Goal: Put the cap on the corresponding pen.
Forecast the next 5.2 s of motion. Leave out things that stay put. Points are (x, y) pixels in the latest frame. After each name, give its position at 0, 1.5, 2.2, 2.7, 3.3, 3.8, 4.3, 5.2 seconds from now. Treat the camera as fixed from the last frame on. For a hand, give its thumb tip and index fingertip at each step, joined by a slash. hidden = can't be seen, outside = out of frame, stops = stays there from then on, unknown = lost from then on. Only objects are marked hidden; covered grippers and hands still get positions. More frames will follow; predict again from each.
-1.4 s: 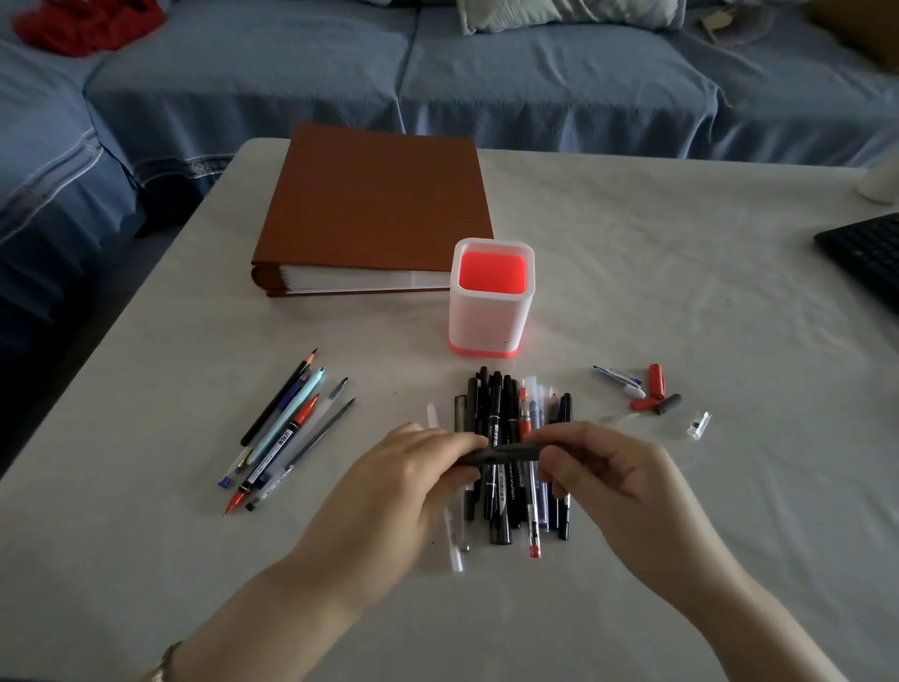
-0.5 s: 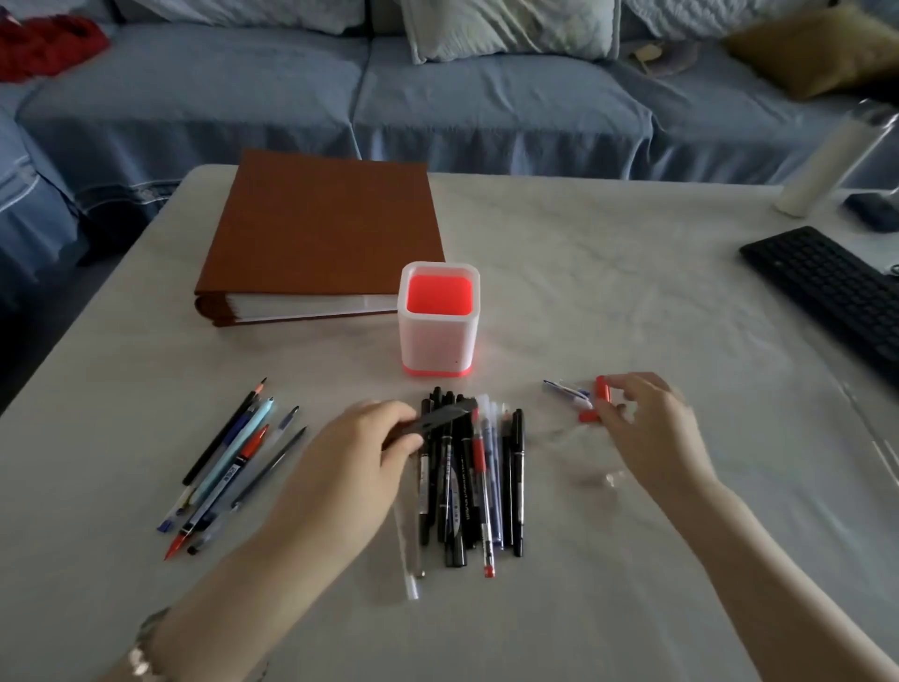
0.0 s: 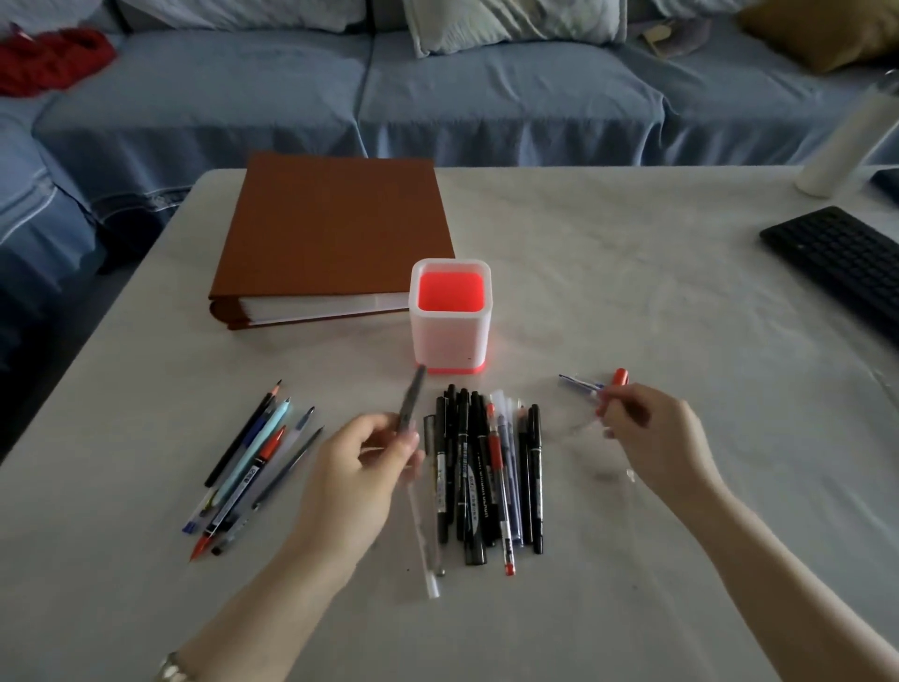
gray pen: (402, 433) (403, 498) (439, 489) (505, 438) (497, 449) stops
thin black gel pen: (270, 489) (270, 489) (270, 489) (304, 491) (388, 483) (404, 490) (408, 493) (432, 522)
clear pen cap with clip: (656, 427) (656, 427) (656, 427) (656, 427) (656, 427) (662, 425) (544, 428) (504, 499)
left hand: (409, 430)/(417, 429) (413, 504)/(396, 490) (411, 485)/(406, 457) (319, 499)/(317, 495) (405, 467)/(415, 468) (427, 474)/(437, 473) (436, 492)/(449, 474) (465, 528)/(470, 513)
right hand: (613, 408)/(593, 407) (490, 505)/(467, 484) (482, 513)/(464, 497) (515, 470)/(513, 447) (646, 428)/(652, 409) (642, 427)/(642, 432) (541, 433)/(533, 424) (501, 507)/(482, 493)

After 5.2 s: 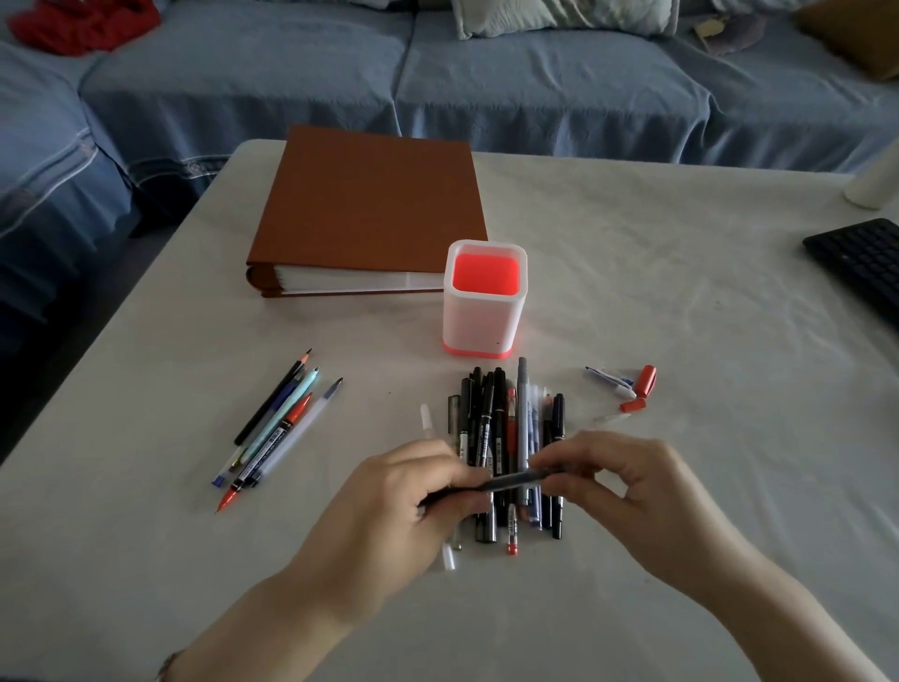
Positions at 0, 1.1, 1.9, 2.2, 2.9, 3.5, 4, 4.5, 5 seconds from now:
thin black gel pen: (471, 488) (442, 452) (448, 467) (463, 473) (487, 482) (499, 483) (485, 476) (544, 458) (544, 471)
clear pen cap: (660, 468) (660, 468) (660, 468) (655, 476) (632, 428) (572, 447) (542, 443) (537, 379) hidden
clear pen cap with clip: (545, 471) (648, 435) stops
frosted translucent pen: (298, 429) (298, 429) (298, 429) (298, 429) (298, 429) (298, 429) (298, 429) (298, 429) (341, 438)
pen cap with blue clip: (607, 375) (609, 376) hidden hidden hidden (653, 459) stops
left hand: (493, 502)/(498, 488) (454, 453)/(465, 451) (457, 467)/(469, 466) (470, 473)/(482, 473) (501, 482)/(513, 478) (510, 487)/(526, 483) (506, 475)/(519, 478) (290, 457)/(298, 429) (339, 444)/(330, 442)
right hand: (532, 484)/(517, 468) (644, 372)/(632, 366) (667, 410)/(641, 392) (665, 456)/(636, 457) (653, 444)/(616, 392) (562, 457)/(559, 436) (542, 446)/(536, 432) (525, 399)/(532, 394) (549, 435)/(541, 420)

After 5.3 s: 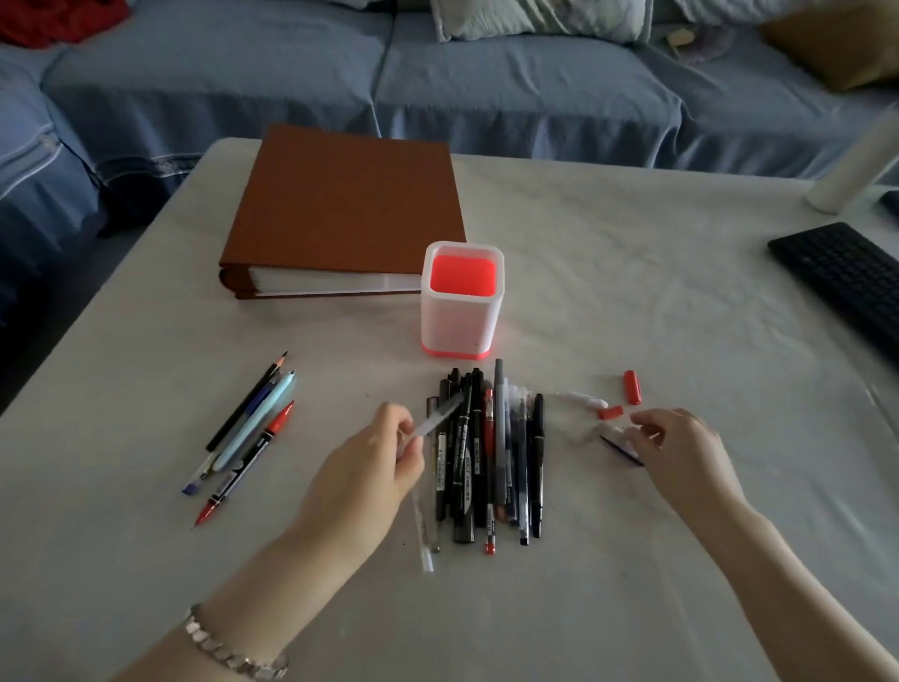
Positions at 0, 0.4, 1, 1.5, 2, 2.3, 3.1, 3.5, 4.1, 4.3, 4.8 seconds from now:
clear pen cap with clip: (627, 436) (613, 415) (560, 428) (547, 434) (545, 452) (530, 462) (573, 386) hidden hidden hidden hidden
frosted translucent pen: (405, 442) (431, 450) (465, 448) (461, 456) (466, 470) (468, 476) (517, 440) hidden hidden hidden hidden
red twin-tip marker: (244, 463) (244, 463) (244, 463) (244, 463) (244, 463) (244, 463) (263, 430) (280, 468) (407, 440) (422, 446) (443, 448)
large red marker cap: (632, 387) (632, 387) (632, 387) (632, 387) (632, 387) (632, 387) (632, 387) (632, 387) (629, 379) (568, 392) (540, 420)
left hand: (423, 433)/(413, 438) (440, 448)/(442, 449) (469, 467)/(469, 449) (462, 476)/(471, 466) (466, 488)/(472, 457) (471, 490)/(477, 461) (267, 452)/(272, 432) (296, 452)/(293, 458) (437, 434)/(450, 426) (451, 442)/(466, 431) (469, 459)/(486, 443)
right hand: (628, 425)/(624, 419) (614, 419)/(616, 421) (556, 439)/(547, 418) (547, 441)/(531, 419) (532, 457)/(524, 435) (533, 479)/(514, 453) (545, 384)/(527, 414) (509, 406)/(527, 370) (623, 380)/(625, 382) (571, 394)/(563, 391) (553, 414)/(536, 409)

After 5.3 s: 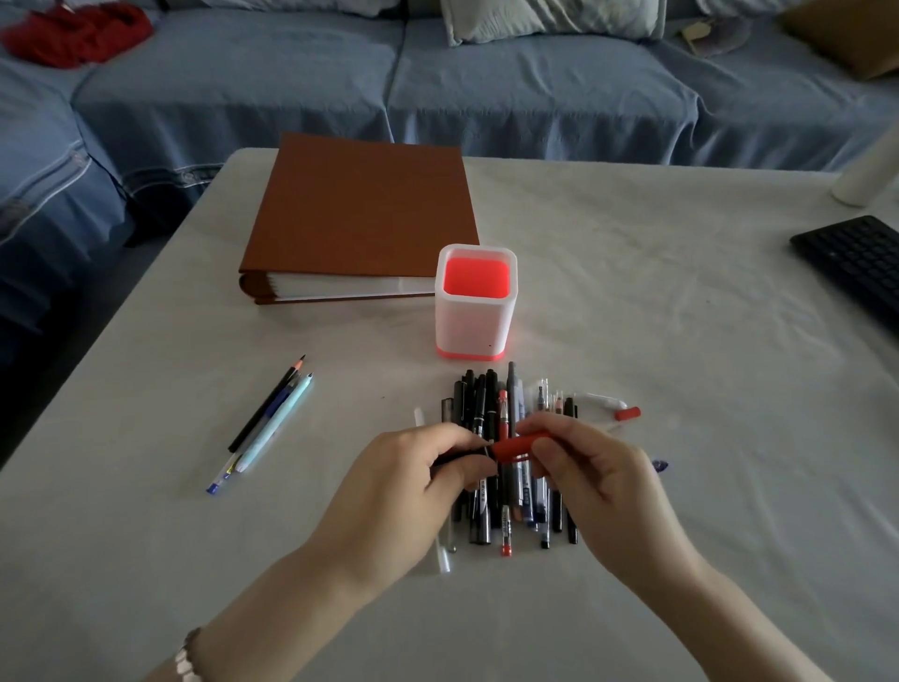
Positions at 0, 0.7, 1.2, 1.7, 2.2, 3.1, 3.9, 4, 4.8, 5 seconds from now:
red twin-tip marker: (464, 454) (438, 436) (422, 425) (409, 406) (443, 428) (465, 443) (543, 404) (546, 414) (522, 429) (522, 429)
large red marker cap: (517, 449) (458, 390) (425, 357) (345, 393) (378, 419) (403, 450) (524, 365) (536, 370) (523, 380) (523, 380)
small red marker cap: (627, 413) (626, 415) (622, 400) (544, 421) (534, 430) (550, 433) hidden hidden (533, 485) (533, 485)
light blue pen: (275, 423) (275, 423) (275, 423) (275, 423) (275, 423) (275, 423) (275, 423) (260, 407) (408, 444) (419, 448)
long frosted pen cap: (604, 401) (604, 401) (604, 401) (604, 401) (604, 401) (604, 401) hidden hidden (595, 392) (591, 377)
left hand: (499, 453)/(508, 468) (496, 359)/(425, 444) (428, 357)/(458, 399) (380, 388)/(371, 391) (427, 418)/(414, 409) (449, 437)/(457, 448) (299, 434)/(294, 408) (283, 438)/(278, 419) (429, 438)/(435, 440) (442, 444)/(451, 448)
right hand: (528, 437)/(509, 445) (636, 413)/(622, 396) (623, 395)/(620, 392) (542, 428)/(545, 413) (529, 439)/(531, 420) (551, 384)/(568, 454) (547, 416)/(541, 418) (553, 416)/(541, 387) (592, 394)/(593, 381) (593, 382)/(593, 379)

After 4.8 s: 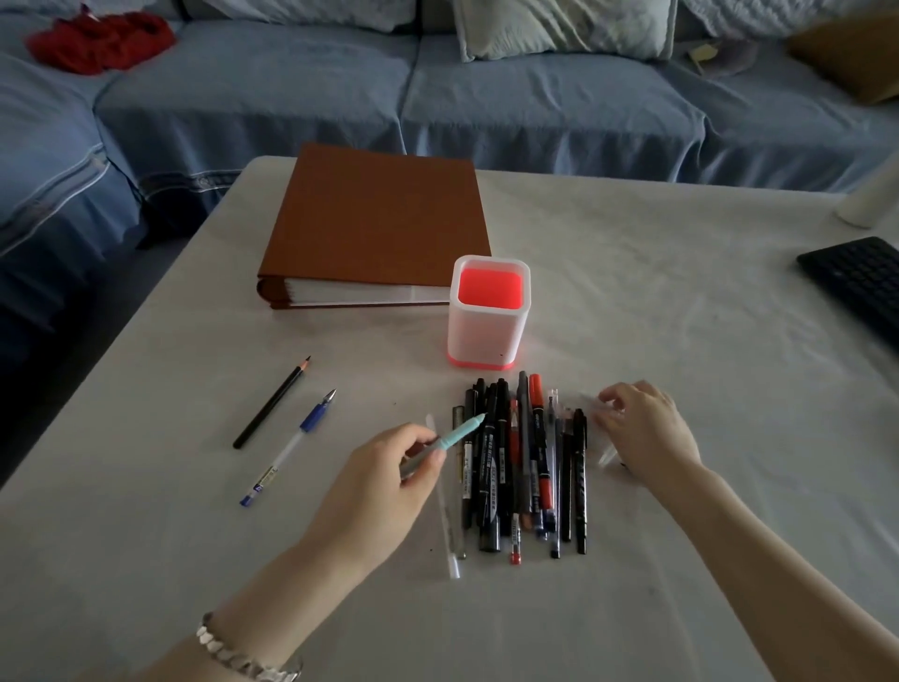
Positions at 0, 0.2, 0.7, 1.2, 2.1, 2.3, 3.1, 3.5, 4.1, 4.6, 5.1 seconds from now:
light blue pen: (438, 446) (452, 449) (474, 452) (494, 473) (549, 422) (531, 444) (576, 484) stops
long frosted pen cap: (604, 404) (601, 388) (568, 424) (547, 464) (565, 373) (534, 389) (563, 421) stops
clear pen with blue grip: (288, 449) (288, 449) (288, 449) (288, 449) (314, 452) (341, 457) (449, 459) (464, 471) (476, 481) (490, 465) (515, 454)
pen cap with blue clip: (652, 474) (652, 474) (652, 474) (652, 474) (652, 474) (652, 474) (613, 432) (551, 434) (548, 455) (550, 429) (539, 390)
left hand: (444, 444)/(449, 446) (457, 449)/(466, 453) (478, 463)/(494, 452) (509, 485)/(517, 477) (309, 461)/(309, 453) (351, 451)/(357, 445) (458, 462)/(472, 463) (469, 480)/(487, 472) (487, 486)/(492, 497) (498, 470)/(499, 480) (270, 427)/(263, 401)
right hand: (601, 405)/(602, 392) (603, 393)/(603, 390) (582, 406)/(562, 420) (524, 457)/(512, 467) (558, 368)/(557, 397) (527, 388)/(527, 400) (612, 436)/(597, 446) (557, 407)/(537, 432) (530, 444)/(509, 458) (522, 441)/(518, 440) (519, 389)/(533, 365)

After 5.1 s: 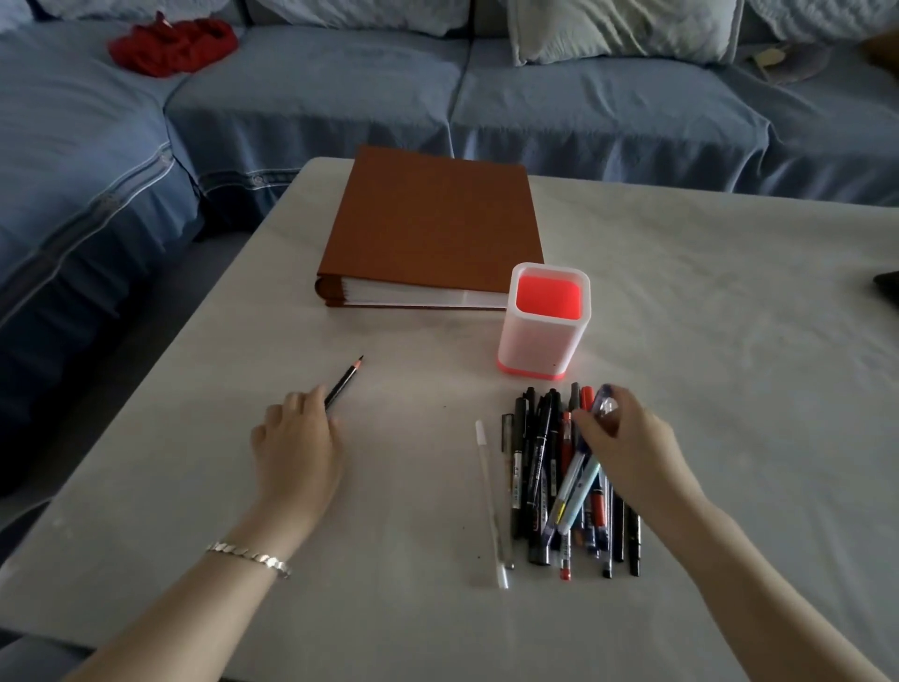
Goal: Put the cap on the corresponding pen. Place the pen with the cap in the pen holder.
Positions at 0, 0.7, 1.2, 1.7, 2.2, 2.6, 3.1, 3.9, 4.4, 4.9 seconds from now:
light blue pen: (583, 485) (583, 485) (583, 485) (583, 485) (583, 485) (583, 485) (583, 485) (653, 464) (489, 423) (484, 419)
long frosted pen cap: (654, 443) (654, 443) (654, 443) (654, 443) (654, 443) (654, 443) (654, 443) (678, 406) (576, 407) (493, 407)
clear pen with blue grip: (575, 468) (582, 492) stops
pen cap with blue clip: (601, 405) (580, 430) stops
black pencil: (329, 399) (480, 447) (499, 457) (519, 459) (549, 464) (649, 283) (525, 291) (401, 417) (454, 403) (454, 403)
clear pencil cap: (696, 470) (696, 470) (681, 444) (639, 416) (625, 435) (692, 273) (523, 265) (381, 400) (437, 374) (437, 374)
white and red pen holder: (544, 321) (544, 321) (544, 321) (544, 321) (544, 321) (544, 321) (547, 321) (421, 414) (462, 421) (465, 422)
black marker: (641, 504) (641, 504) (641, 504) (641, 504) (641, 504) (641, 504) (641, 504) (653, 430) (493, 390) (493, 391)
left hand: (325, 422)/(318, 397) (471, 453)/(482, 442) (492, 463)/(511, 464) (510, 471)/(539, 467) (540, 465)/(569, 486) (498, 410)/(504, 378) (541, 333)/(533, 302) (405, 448)/(420, 439) (452, 455)/(460, 448) (464, 457)/(456, 444)
right hand: (576, 402)/(590, 378) (666, 464)/(660, 448) (664, 448)/(645, 431) (619, 418)/(620, 401) (604, 443)/(593, 432) (679, 263)/(678, 253) (643, 387)/(642, 374) (640, 400)/(655, 429) (495, 373)/(514, 339) (613, 460)/(624, 457)

